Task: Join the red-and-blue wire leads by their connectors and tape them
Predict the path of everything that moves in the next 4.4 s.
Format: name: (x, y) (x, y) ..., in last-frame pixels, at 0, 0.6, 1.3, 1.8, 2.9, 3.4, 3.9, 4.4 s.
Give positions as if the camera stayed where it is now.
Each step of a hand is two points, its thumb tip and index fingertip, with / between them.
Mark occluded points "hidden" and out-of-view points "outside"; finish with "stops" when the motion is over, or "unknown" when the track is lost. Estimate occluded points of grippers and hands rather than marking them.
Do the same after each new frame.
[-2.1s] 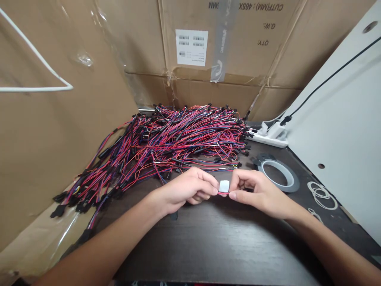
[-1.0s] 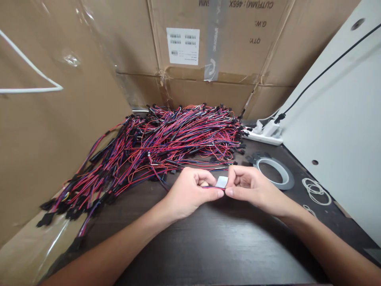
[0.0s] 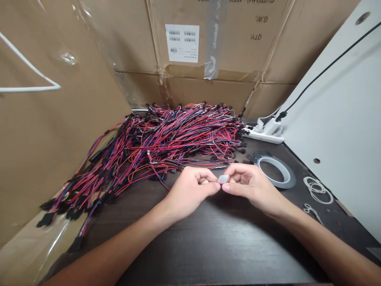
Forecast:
red-and-blue wire lead with black connectors: (208, 183) (209, 181) (210, 184) (209, 184) (213, 192) (211, 187) (207, 185) (207, 185)
small piece of dark glossy tape: (223, 180) (222, 185) (222, 189) (222, 180) (221, 188) (222, 182) (220, 180) (216, 183)
left hand: (222, 186)/(219, 192) (221, 187)/(218, 191) (224, 194)/(218, 190) (224, 189)/(214, 189) (216, 187)/(216, 193) (222, 191)/(215, 185) (221, 183)/(218, 183) (218, 188)/(217, 195)
right hand: (219, 188)/(225, 187) (224, 185)/(224, 186) (230, 189)/(224, 198) (228, 181)/(229, 178) (220, 191)/(225, 194) (222, 181)/(226, 183) (222, 179)/(224, 182) (218, 181)/(221, 186)

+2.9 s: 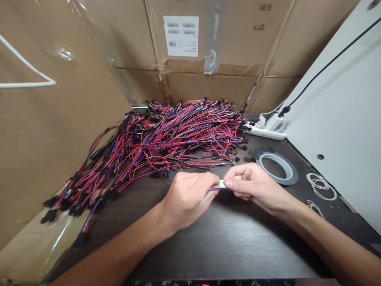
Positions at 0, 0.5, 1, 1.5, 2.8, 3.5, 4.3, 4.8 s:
red-and-blue wire lead with black connectors: (214, 189) (212, 184) (208, 182) (208, 182) (207, 180) (210, 180) (220, 188) (219, 186)
left hand: (217, 184)/(217, 190) (223, 188)/(215, 182) (222, 180)/(219, 180) (219, 184)/(218, 192) (218, 182)/(219, 186) (217, 184)/(217, 184) (224, 188)/(219, 191) (224, 191)/(217, 190)
right hand: (221, 188)/(226, 191) (223, 177)/(227, 180) (222, 175)/(225, 179) (219, 178)/(222, 182) (217, 182)/(222, 184) (221, 182)/(222, 185) (228, 185)/(220, 197) (229, 187)/(224, 195)

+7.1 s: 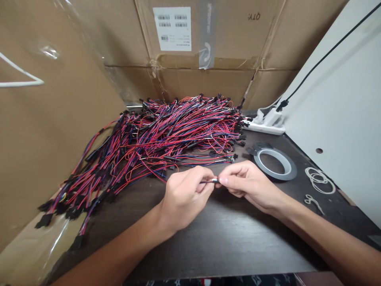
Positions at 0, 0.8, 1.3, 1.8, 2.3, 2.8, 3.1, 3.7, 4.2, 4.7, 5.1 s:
red-and-blue wire lead with black connectors: (207, 182) (205, 183) (206, 180) (214, 178) (211, 177) (208, 178) (210, 176) (213, 178) (213, 183) (213, 184) (216, 186)
left hand: (211, 179)/(213, 182) (219, 181)/(217, 195) (216, 179)/(221, 185) (215, 179)/(220, 181) (215, 178)/(218, 183) (214, 177)/(218, 181) (214, 176)/(217, 180) (214, 179)/(216, 186) (216, 184)/(217, 192) (215, 184)/(218, 191) (217, 187)/(214, 196)
right hand: (218, 180)/(219, 189) (220, 176)/(219, 184) (223, 176)/(220, 180) (219, 179)/(219, 180) (221, 179)/(219, 183) (218, 176)/(222, 181) (221, 177)/(219, 179) (221, 181)/(216, 186) (221, 184)/(226, 193) (222, 186)/(224, 192) (222, 187)/(226, 196)

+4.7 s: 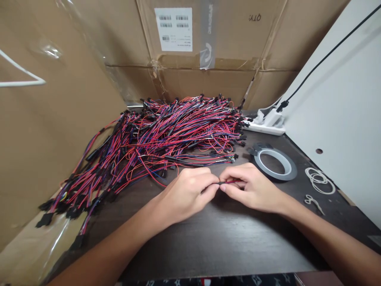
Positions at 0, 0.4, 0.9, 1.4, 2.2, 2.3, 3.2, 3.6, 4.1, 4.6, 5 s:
red-and-blue wire lead with black connectors: (214, 184) (217, 185) (209, 185) (209, 183) (213, 182) (212, 180) (217, 181) (219, 174) (220, 178) stops
left hand: (216, 184)/(218, 191) (218, 187)/(215, 195) (214, 186)/(217, 193) (214, 184)/(216, 192) (215, 182)/(219, 189) (213, 180)/(215, 185) (214, 181)/(215, 192) (211, 176)/(213, 181) (214, 179)/(218, 184) (217, 185)/(215, 192) (215, 182)/(213, 191)
right hand: (223, 186)/(225, 192) (223, 187)/(227, 196) (223, 186)/(224, 191) (222, 185)/(221, 187) (222, 184)/(221, 186) (223, 181)/(221, 183) (221, 181)/(223, 186) (227, 180)/(221, 174) (226, 175)/(225, 178) (227, 173)/(228, 170) (227, 170)/(231, 165)

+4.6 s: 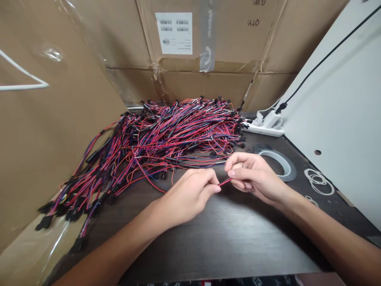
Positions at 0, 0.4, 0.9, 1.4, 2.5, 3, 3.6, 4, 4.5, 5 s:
red-and-blue wire lead with black connectors: (223, 183) (222, 180) (222, 181) (221, 182) (223, 181) (222, 178) (221, 180) (221, 177) (221, 175) (219, 179)
left hand: (217, 186)/(215, 193) (216, 183)/(214, 193) (219, 184)/(218, 186) (219, 186)/(216, 188) (218, 185)/(218, 196) (217, 183)/(217, 194) (217, 184)/(215, 197) (215, 180)/(218, 187) (212, 180)/(214, 180) (212, 181)/(214, 186)
right hand: (227, 175)/(228, 172) (228, 171)/(231, 167) (225, 173)/(225, 169) (224, 170)/(223, 169) (225, 174)/(233, 182) (224, 171)/(233, 178) (224, 172)/(233, 179) (226, 168)/(234, 174) (230, 167)/(236, 173) (223, 171)/(229, 179)

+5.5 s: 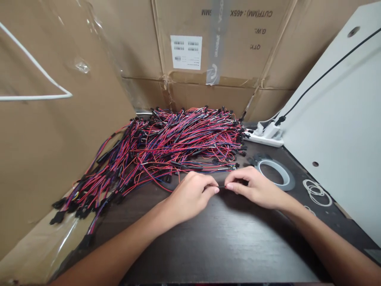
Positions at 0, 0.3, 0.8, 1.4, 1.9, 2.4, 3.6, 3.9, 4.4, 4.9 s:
red-and-blue wire lead with black connectors: (221, 188) (220, 179) (217, 170) (217, 167) (219, 165) (218, 178) (218, 181) (217, 184) stops
small piece of dark glossy tape: hidden hidden (235, 167) (234, 164) (241, 161) hidden hidden hidden hidden hidden
left hand: (218, 189)/(220, 194) (211, 180)/(214, 186) (204, 171)/(206, 178) (203, 171)/(206, 177) (199, 167)/(203, 173) (204, 177)/(207, 185) (213, 181)/(217, 184) (213, 182)/(215, 189) (210, 182)/(212, 188) (213, 184)/(215, 191)
right hand: (225, 185)/(227, 193) (239, 175)/(245, 182) (259, 158)/(253, 164) (264, 155)/(262, 157) (284, 147)/(284, 154) (258, 156)/(254, 156) (223, 181)/(220, 185) (222, 180)/(224, 193) (221, 182)/(219, 190) (223, 183)/(220, 191)

